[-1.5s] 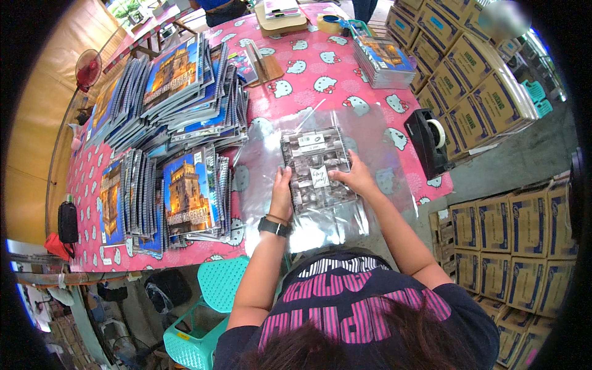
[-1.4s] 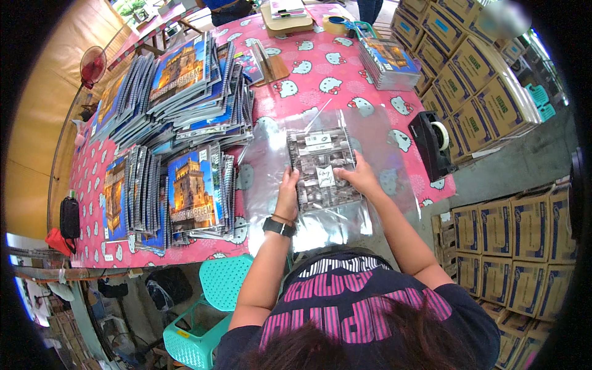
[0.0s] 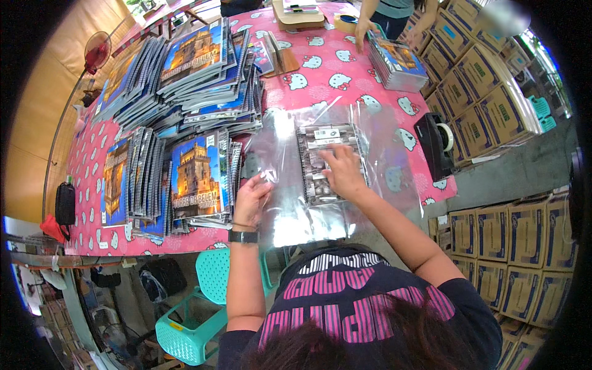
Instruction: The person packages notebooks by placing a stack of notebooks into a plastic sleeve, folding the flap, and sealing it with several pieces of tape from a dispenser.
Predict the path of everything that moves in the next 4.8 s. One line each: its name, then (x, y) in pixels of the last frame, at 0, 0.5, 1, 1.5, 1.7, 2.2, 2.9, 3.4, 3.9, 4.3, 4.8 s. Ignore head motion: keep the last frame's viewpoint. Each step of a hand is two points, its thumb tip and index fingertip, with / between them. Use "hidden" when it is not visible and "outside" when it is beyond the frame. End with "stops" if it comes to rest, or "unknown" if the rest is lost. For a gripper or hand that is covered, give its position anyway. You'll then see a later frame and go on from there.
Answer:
piece of clear tape: hidden hidden hidden hidden hidden hidden hidden (450, 159) (437, 193) (332, 153) hidden
left hand: (272, 184)/(268, 173) (309, 175)/(306, 164) (307, 132)/(302, 120) (314, 184)/(317, 171) (311, 172)/(308, 153) (319, 174)/(313, 148) unknown
right hand: (322, 171)/(323, 152) (324, 153)/(327, 156) (324, 155)/(328, 158) (326, 157)/(329, 160) (335, 171)/(325, 164) (328, 193)/(323, 147) (347, 212)/(345, 207) (454, 156)/(460, 154) (439, 184)/(442, 185) (327, 157)/(340, 149) (368, 184)/(367, 170)

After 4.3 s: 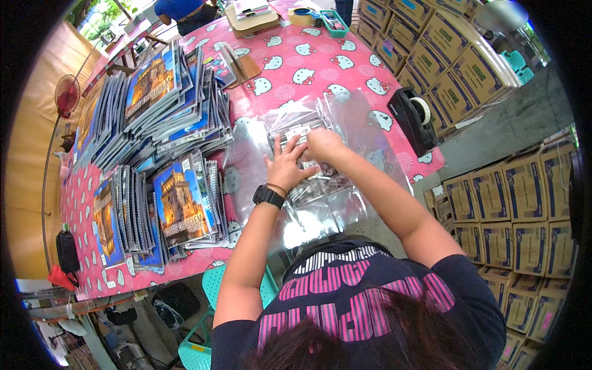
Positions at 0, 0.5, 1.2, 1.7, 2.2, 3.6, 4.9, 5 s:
stack of spiral notebooks: (311, 165) (308, 162) (283, 185) (285, 194) (280, 187) (262, 198) (258, 207) (257, 208)
clear plastic sleeve: (311, 168) (308, 164) (281, 180) (287, 192) (280, 185) (265, 195) (261, 203) (259, 202)
left hand: (316, 172)/(307, 144) (281, 193)/(279, 179) (284, 215)/(244, 178) (252, 202)/(256, 188) (246, 195)/(247, 174) (222, 221)/(221, 195) (260, 241)/(246, 212) (250, 242)/(233, 212)
right hand: (303, 156)/(315, 145) (351, 173)/(347, 160) (313, 195)/(309, 142) (315, 202)/(304, 147) (302, 196)/(301, 146) (328, 185)/(303, 148) (314, 220)/(274, 213) (317, 222)/(276, 213)

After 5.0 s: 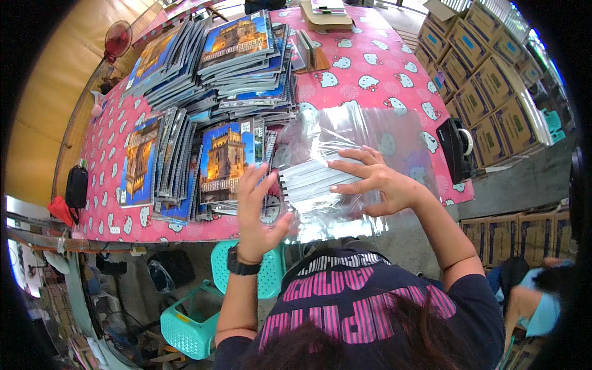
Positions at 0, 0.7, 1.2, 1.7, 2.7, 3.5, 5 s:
left hand: (298, 215)/(294, 179) (318, 232)/(313, 182) (286, 201)/(283, 188) (320, 241)/(325, 187) (311, 238)/(326, 189) (323, 201)/(332, 179) (316, 186)/(310, 164)
right hand: (367, 212)/(334, 192) (371, 212)/(328, 192) (367, 214)/(327, 193) (364, 221)/(325, 197) (433, 167)/(435, 173) (370, 169)/(365, 145) (331, 186)/(337, 175)

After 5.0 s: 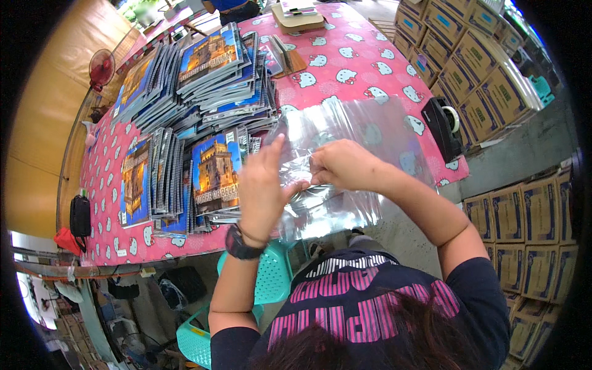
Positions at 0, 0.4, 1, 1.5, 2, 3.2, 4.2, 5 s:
stack of spiral notebooks: (310, 180) (313, 170) (300, 177) (303, 176) (318, 177) (357, 148) (350, 155) (350, 155)
clear plastic sleeve: (310, 179) (313, 170) (303, 176) (305, 175) (318, 178) (357, 146) (351, 148) (352, 151)
piece of clear tape: hidden hidden (452, 141) (421, 163) (302, 154) hidden hidden hidden
left hand: (301, 183)/(293, 163) (287, 161)/(285, 161) (270, 165)/(267, 167) (274, 168)/(272, 168) (288, 167)/(284, 169) (353, 171)/(320, 139) (312, 116)/(312, 112) (324, 144)/(317, 136)
right hand: (317, 181)/(321, 170) (300, 142)/(309, 147) (456, 143)/(456, 149) (423, 165)/(423, 168) (303, 161)/(314, 150) (381, 158)/(377, 122) (383, 136)/(376, 125) (383, 129)/(372, 115)

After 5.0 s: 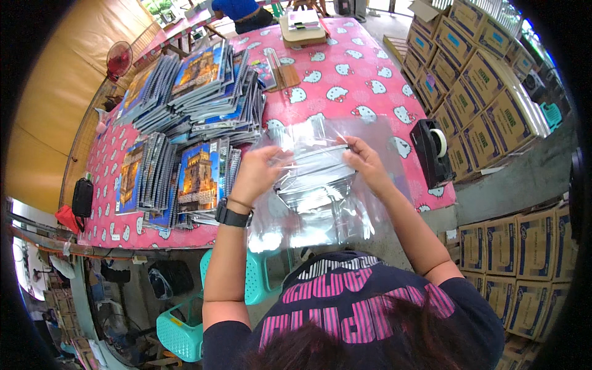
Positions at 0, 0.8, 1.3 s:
left hand: (287, 162)/(283, 155) (266, 164)/(271, 162) (273, 146)/(276, 144)
right hand: (345, 152)/(339, 137) (349, 143)/(347, 145) (364, 135)/(355, 133)

